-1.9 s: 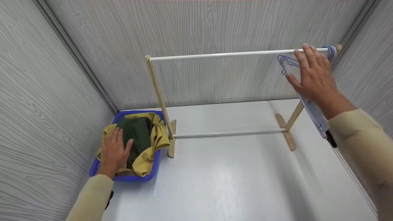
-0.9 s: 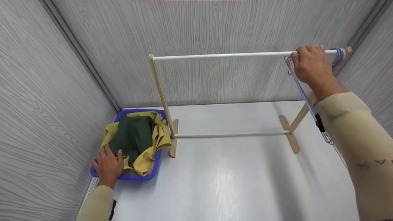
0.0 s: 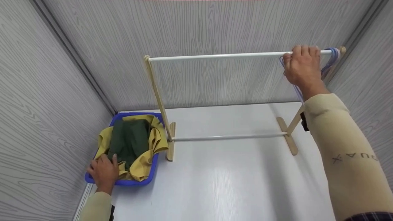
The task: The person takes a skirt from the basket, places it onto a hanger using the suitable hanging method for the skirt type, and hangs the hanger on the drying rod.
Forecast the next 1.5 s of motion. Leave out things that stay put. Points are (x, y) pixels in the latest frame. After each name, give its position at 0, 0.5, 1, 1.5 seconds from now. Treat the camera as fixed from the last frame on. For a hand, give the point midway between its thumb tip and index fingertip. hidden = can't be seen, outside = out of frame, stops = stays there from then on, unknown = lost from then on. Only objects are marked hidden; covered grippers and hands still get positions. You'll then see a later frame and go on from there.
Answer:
left hand: (109, 154) (109, 155) (111, 156) (111, 138)

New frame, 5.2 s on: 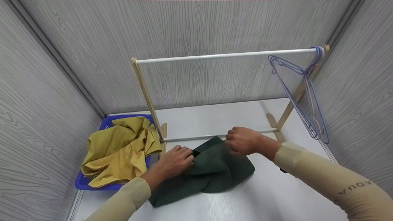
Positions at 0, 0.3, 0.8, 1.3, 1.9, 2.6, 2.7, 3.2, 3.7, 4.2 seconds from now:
dark green skirt: (206, 171) (208, 171) (205, 168) (206, 166) (203, 167) (203, 167) (203, 167) (205, 167) (208, 168) (208, 159)
left hand: (189, 156) (193, 164) (188, 154) (175, 150) (169, 160) (168, 160) (168, 160) (171, 156) (181, 146) (175, 139)
right hand: (227, 143) (223, 144) (220, 141) (236, 142) (241, 154) (240, 155) (240, 154) (241, 149) (239, 145) (245, 137)

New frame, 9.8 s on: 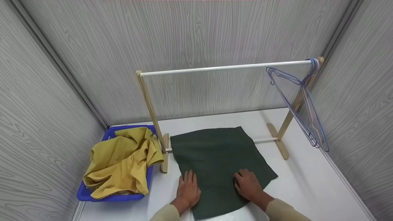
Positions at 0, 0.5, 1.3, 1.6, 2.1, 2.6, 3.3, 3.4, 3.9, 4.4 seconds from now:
dark green skirt: (219, 168) (216, 165) (214, 162) (211, 162) (212, 163) (211, 163) (211, 167) stops
left hand: (194, 176) (193, 179) (189, 192) (190, 190) (192, 192) (190, 194) (187, 185) (188, 184) (215, 187) (240, 188)
right hand: (232, 177) (233, 175) (234, 173) (240, 162) (257, 138) (280, 116) (307, 106) (308, 106) (310, 106) (312, 106)

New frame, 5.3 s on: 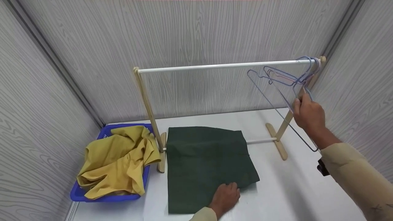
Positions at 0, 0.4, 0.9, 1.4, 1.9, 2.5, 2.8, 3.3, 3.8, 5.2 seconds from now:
dark green skirt: (208, 167) (207, 166) (204, 163) (201, 162) (196, 157) (192, 154) (192, 153) (192, 153) (198, 157) (203, 165)
blue wire hanger: (287, 106) (286, 110) (272, 130) (267, 141) (261, 147) (257, 145) (256, 145) (253, 149) (251, 152) (236, 161)
left hand: (233, 188) (231, 181) (226, 173) (224, 170) (221, 164) (214, 152) (211, 147) (210, 146) (222, 161) (236, 183)
right hand: (296, 98) (291, 106) (276, 124) (268, 135) (261, 139) (258, 140) (258, 140) (255, 144) (252, 145) (234, 156)

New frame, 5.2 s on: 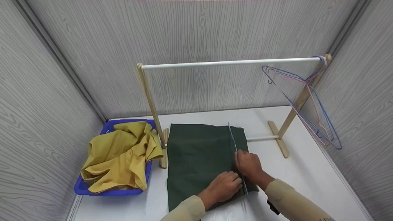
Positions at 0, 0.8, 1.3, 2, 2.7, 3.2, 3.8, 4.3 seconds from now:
blue wire hanger: (238, 158) (232, 160) (228, 160) (223, 160) (220, 160) (213, 160) (206, 159) (207, 159)
left hand: (237, 180) (220, 150) (221, 146) (219, 150) (217, 152) (211, 151) (203, 150) (203, 151)
right hand: (236, 153) (230, 157) (226, 160) (231, 159) (233, 165) (234, 166) (234, 166) (230, 168)

